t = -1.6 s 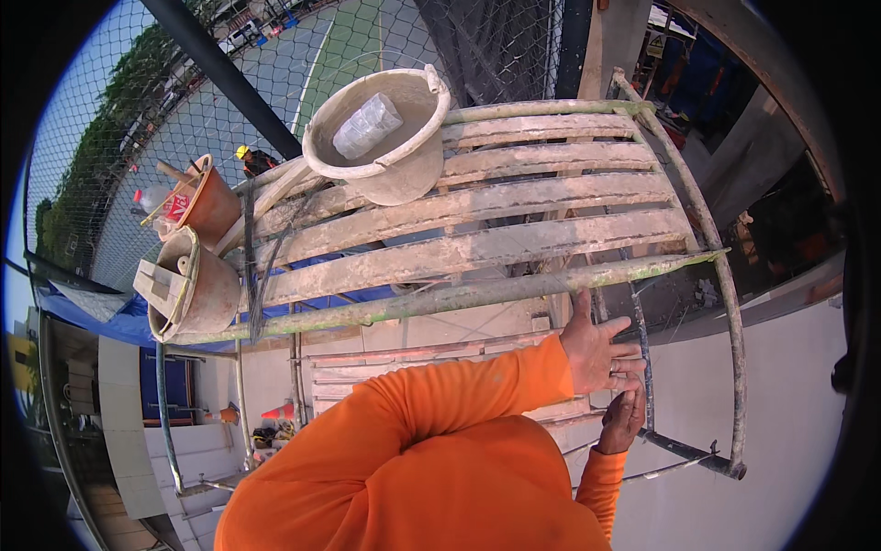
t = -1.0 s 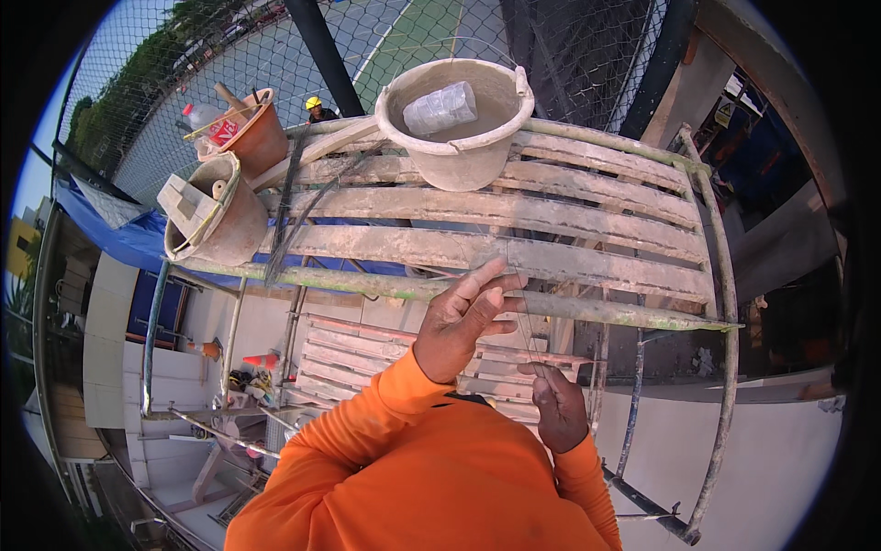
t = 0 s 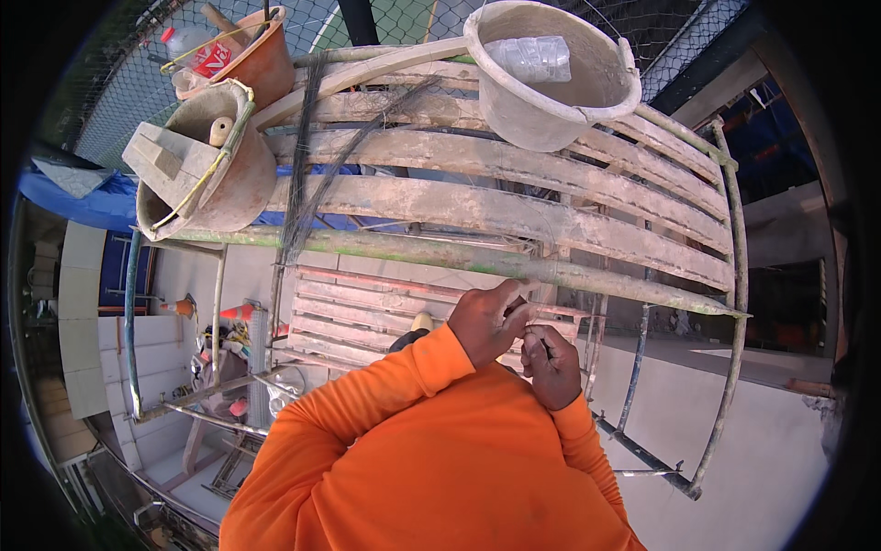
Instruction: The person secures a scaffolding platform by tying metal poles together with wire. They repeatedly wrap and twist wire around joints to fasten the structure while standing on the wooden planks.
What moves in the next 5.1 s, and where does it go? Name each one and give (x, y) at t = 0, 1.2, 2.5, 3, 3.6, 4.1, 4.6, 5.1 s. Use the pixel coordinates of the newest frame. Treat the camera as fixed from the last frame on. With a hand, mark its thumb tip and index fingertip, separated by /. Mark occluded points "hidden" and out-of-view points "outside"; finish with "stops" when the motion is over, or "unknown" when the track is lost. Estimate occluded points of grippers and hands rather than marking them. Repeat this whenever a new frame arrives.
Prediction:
folded piece of thin tie wire: (526, 324) (396, 307) (464, 327) (458, 302) (421, 321) (423, 314) (426, 307) (471, 293)
left hand: (528, 311)/(534, 283) (241, 228)/(258, 220) (443, 291)/(454, 273) (436, 280)/(445, 266) (343, 230)/(350, 216) (341, 236)/(347, 223) (378, 232)/(378, 214) (447, 257)/(455, 259)
right hand: (529, 337)/(519, 337) (558, 378)/(545, 377) (479, 301)/(471, 293) (470, 297)/(465, 300) (465, 346)/(455, 302) (464, 333)/(440, 318) (454, 338)/(434, 331) (487, 307)/(469, 321)

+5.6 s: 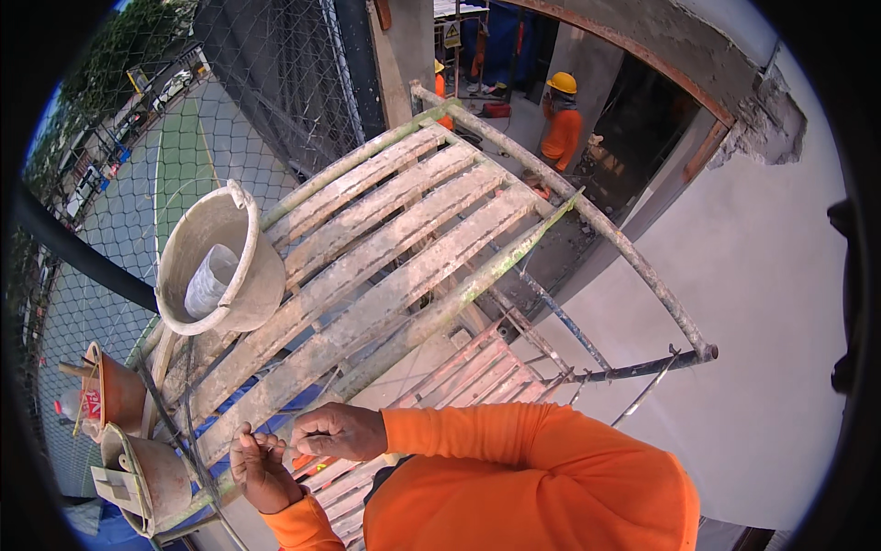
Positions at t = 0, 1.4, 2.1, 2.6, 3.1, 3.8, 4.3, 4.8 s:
long metal pincers with orange-marked handles: hidden (88, 395) (117, 364) (81, 363) (112, 237) (415, 308) (403, 307) (403, 307)
folded piece of thin tie wire: (282, 449) (250, 482) (238, 547) (224, 546) (224, 500) (321, 443) (403, 391) (474, 517)
left hand: (242, 438)/(246, 425) (230, 502)/(221, 491) (234, 544)/(227, 533) (221, 536)/(213, 524) (222, 493)/(208, 474) (261, 417)/(265, 398) (335, 395)/(341, 371) (423, 516)/(456, 518)
right hand: (311, 448)/(308, 444) (258, 472)/(247, 465) (110, 338)/(107, 347) (68, 332)/(67, 335) (152, 278)/(154, 267) (422, 341)/(453, 325) (485, 408)/(468, 400) (463, 519)/(459, 508)

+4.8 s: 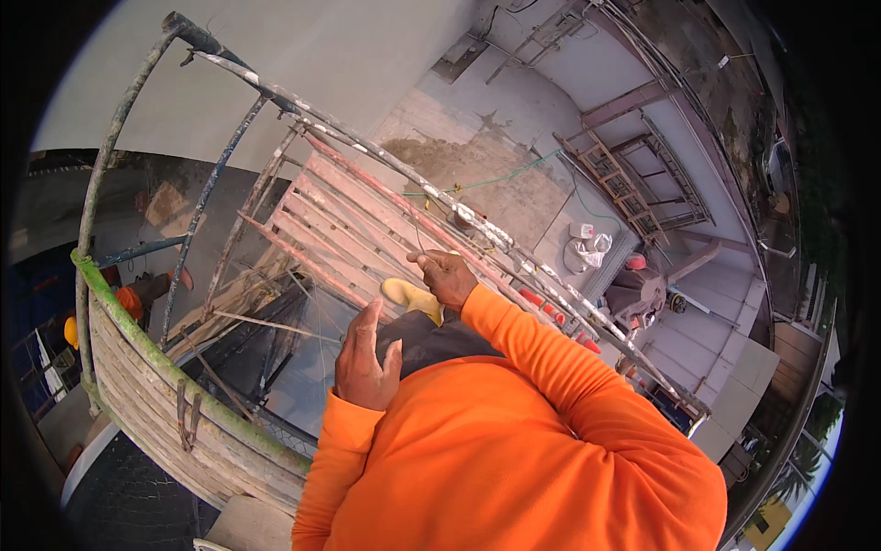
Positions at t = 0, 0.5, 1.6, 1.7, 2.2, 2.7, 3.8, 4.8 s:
folded piece of thin tie wire: (418, 240) (480, 288) (498, 252) (498, 251) (488, 254) (488, 260) (386, 316) (258, 369)
left hand: (391, 341)/(379, 302) (477, 243)/(483, 227) (503, 235)/(498, 231) (500, 242)/(498, 238) (493, 229)/(490, 226) (482, 240)/(477, 235) (330, 270)/(344, 253) (226, 405)/(221, 371)
right hand: (420, 258)/(410, 261) (480, 301)/(473, 299) (481, 261)/(479, 261) (484, 260)/(481, 259) (483, 263)/(481, 263) (470, 294)/(468, 299) (420, 324)/(412, 330) (313, 362)/(310, 352)

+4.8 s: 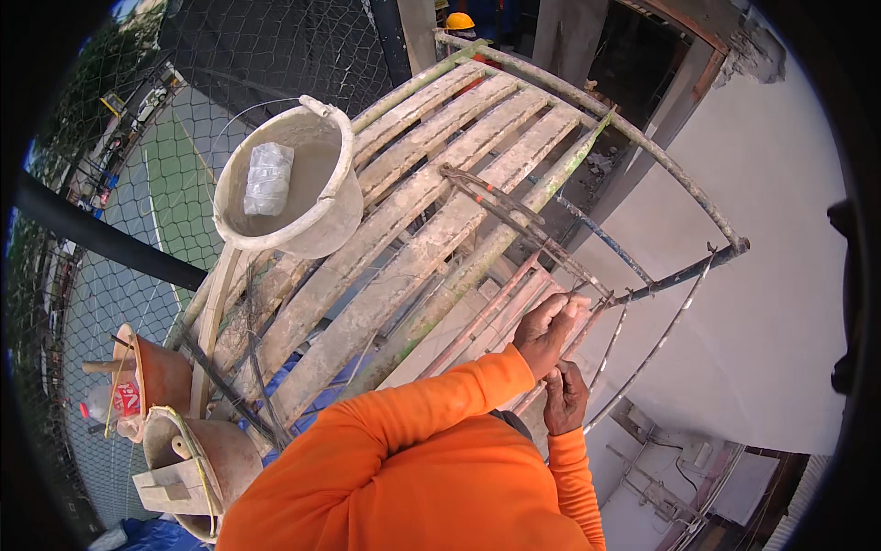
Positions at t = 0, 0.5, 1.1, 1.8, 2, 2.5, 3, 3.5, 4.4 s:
folded piece of thin tie wire: (567, 331) (395, 362) hidden hidden hidden hidden hidden hidden hidden
long strand of thin tie wire: hidden hidden hidden (306, 474) (310, 524) (273, 519) (463, 377) (555, 320) (633, 328)
left hand: (575, 310)/(585, 305) (365, 424)/(369, 408) (283, 464)/(278, 463) (304, 540)/(307, 543) outside outside (428, 418)/(420, 423) (522, 355)/(517, 357) (681, 269)/(679, 272)
right hand: (550, 370)/(547, 363) (442, 309)/(439, 300) (289, 412)/(268, 414) (291, 384)/(269, 384) (287, 382)/(266, 384) (307, 521)/(266, 472) (558, 235)/(492, 216) (654, 293)/(614, 264) (627, 387)/(606, 384)

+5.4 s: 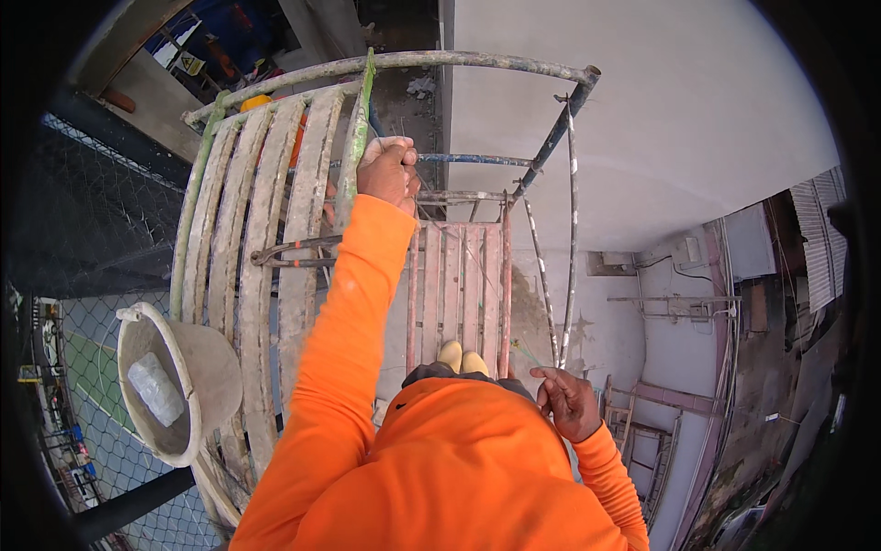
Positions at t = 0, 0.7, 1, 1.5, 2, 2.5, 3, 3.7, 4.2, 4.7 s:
long strand of thin tie wire: (465, 262) (565, 259) (552, 261) (520, 295) (519, 297) (546, 331) (575, 373) (513, 395) (544, 395) (545, 400)
left hand: (404, 141)/(406, 141) (552, 256)/(561, 255) (549, 259)/(556, 265) (521, 238)/(529, 250) (510, 234)/(522, 237) (557, 282)/(564, 297) (604, 349)/(595, 351) (570, 370)/(568, 360) (562, 399)/(561, 395) (546, 392)/(554, 402)
right hand: (550, 379)/(535, 374) (589, 279)/(582, 273) (561, 284)/(552, 280) (551, 305)/(513, 312) (538, 325)/(524, 324) (552, 344)/(551, 346) (567, 387)/(567, 380) (496, 402)/(495, 398) (533, 394)/(532, 391) (543, 402)/(540, 393)

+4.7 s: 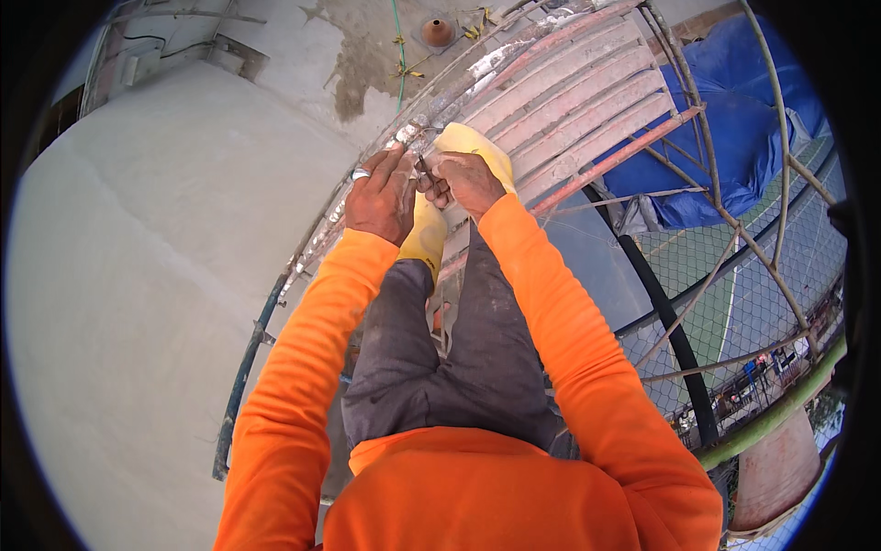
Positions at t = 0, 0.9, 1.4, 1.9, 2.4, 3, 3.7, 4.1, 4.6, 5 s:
long metal pincers with orange-marked handles: (474, 521) (474, 521) (474, 521) (474, 521) (474, 521) (474, 521) (474, 521) (474, 521) (489, 525) (509, 539)
long strand of thin tie wire: (420, 161) (419, 169) (430, 170) (412, 139) (412, 139) (412, 139) hidden hidden hidden hidden
left hand: (408, 182)/(409, 156) (428, 166)/(419, 164) (436, 188)/(422, 172) (356, 226)/(348, 217) (352, 211)/(345, 205) (293, 261)/(286, 251) (339, 139)/(330, 127) (400, 87)/(398, 76) (446, 123)/(440, 109) (440, 152)/(436, 137)
right hand: (427, 161)/(418, 176) (425, 172)/(426, 162) (418, 162)/(424, 169) (431, 170)/(435, 159) (410, 170)/(415, 169) (640, 272)/(645, 236) outside (540, 540)/(537, 534) (481, 509)/(480, 509) (499, 520)/(501, 516)

